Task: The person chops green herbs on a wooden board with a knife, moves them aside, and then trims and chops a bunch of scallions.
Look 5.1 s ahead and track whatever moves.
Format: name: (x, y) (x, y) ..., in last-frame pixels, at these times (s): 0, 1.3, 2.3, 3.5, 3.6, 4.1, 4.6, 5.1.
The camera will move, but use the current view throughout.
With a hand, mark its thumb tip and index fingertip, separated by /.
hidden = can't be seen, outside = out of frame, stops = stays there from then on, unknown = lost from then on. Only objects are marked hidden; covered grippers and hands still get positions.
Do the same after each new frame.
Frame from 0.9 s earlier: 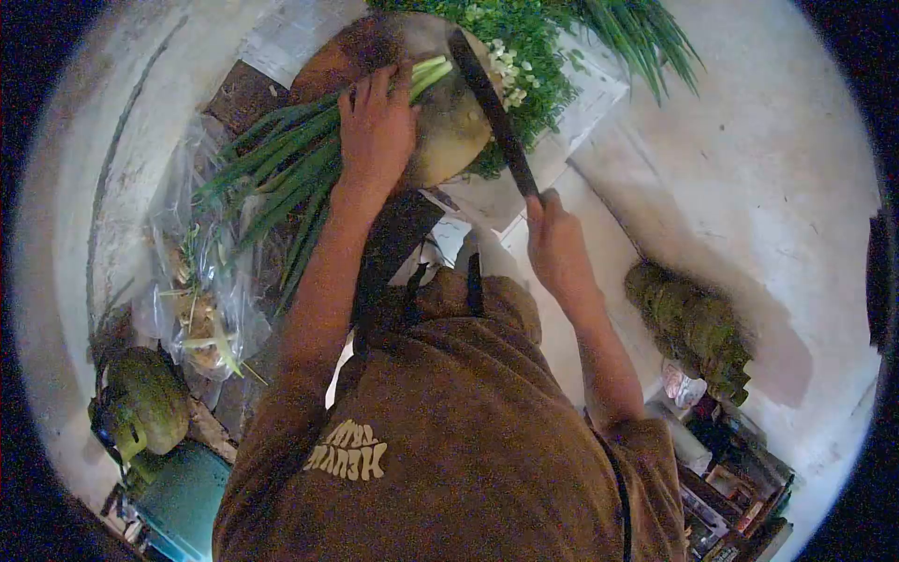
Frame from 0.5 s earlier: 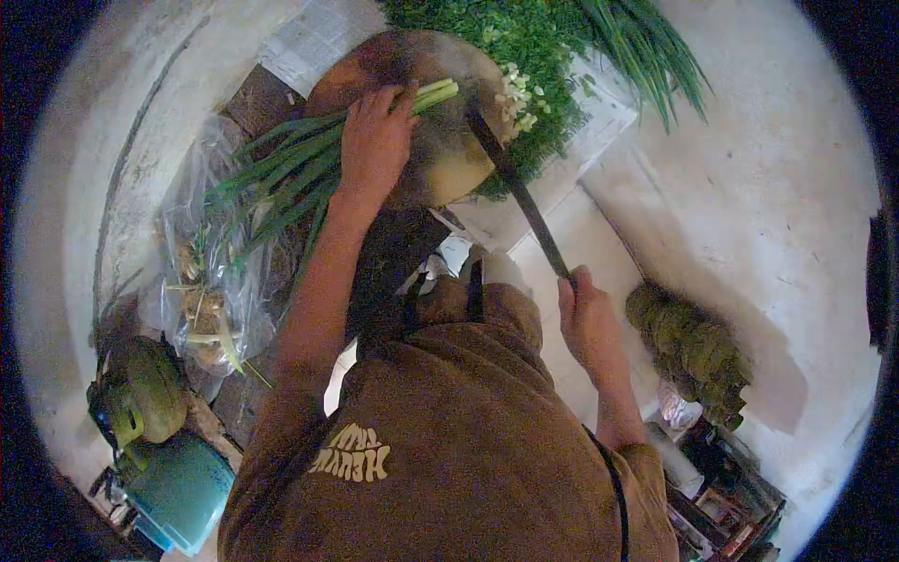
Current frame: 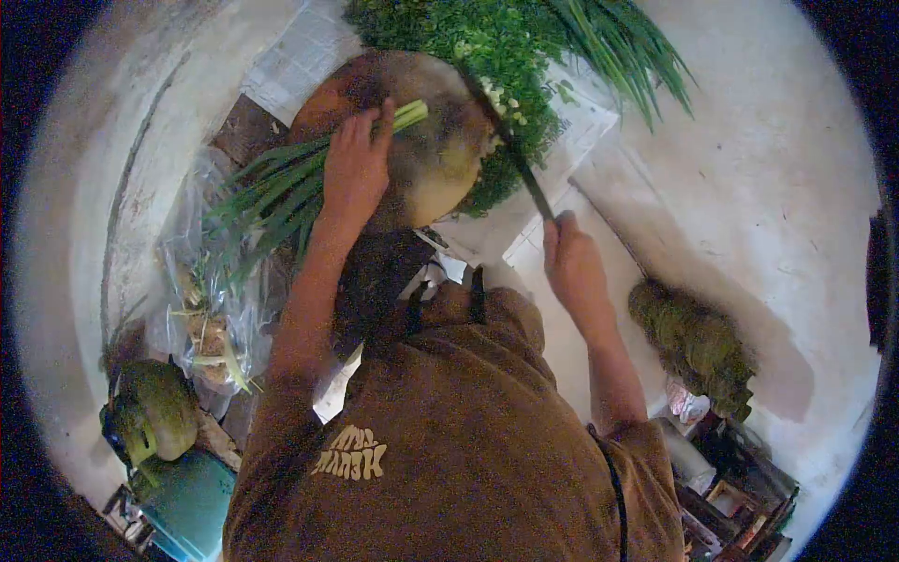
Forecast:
long dark knife: (508, 143) (472, 114) (454, 84) (446, 89) (443, 79) (442, 84) (450, 118) (441, 105)
bunch of scallions: (309, 174) (331, 167) (330, 179) (327, 176) (328, 176) (322, 182) stops
left hand: (375, 147)/(390, 102) (418, 154)/(433, 129) (417, 167)/(432, 139) (414, 166)/(430, 141) (416, 167)/(432, 143) (421, 163)/(426, 147) stops
right hand: (546, 224)/(560, 231) (496, 179)/(508, 190) (480, 139)/(491, 151) (460, 153)/(472, 166) (457, 139)/(470, 150) (466, 141)/(477, 150) (472, 200)/(491, 207) (460, 172)/(477, 186)

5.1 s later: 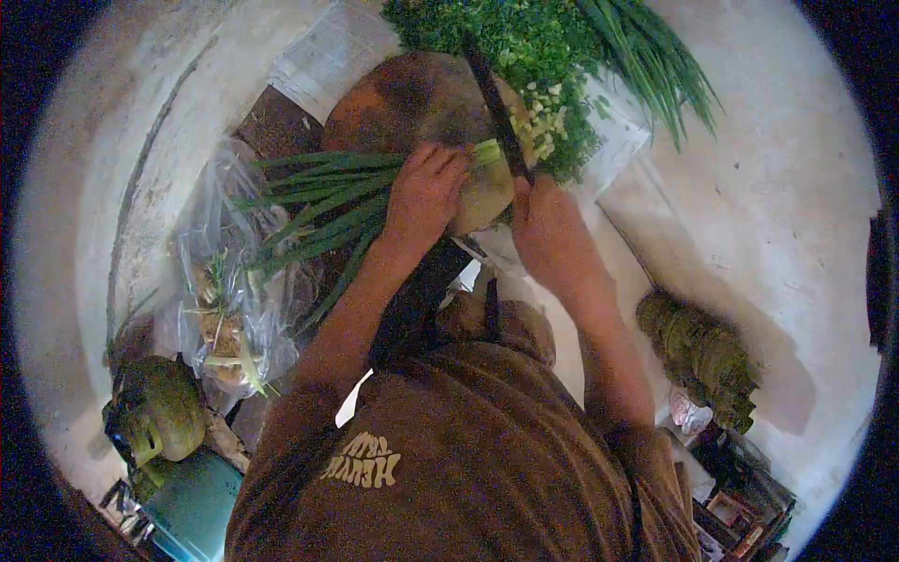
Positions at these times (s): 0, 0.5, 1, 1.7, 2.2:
long dark knife: (499, 115) (487, 95) (498, 137) (497, 132) (495, 121)
right hand: (516, 185)/(529, 199) (509, 162)/(521, 166) (513, 227)/(529, 231) (515, 216)/(528, 224) (517, 204)/(532, 208)

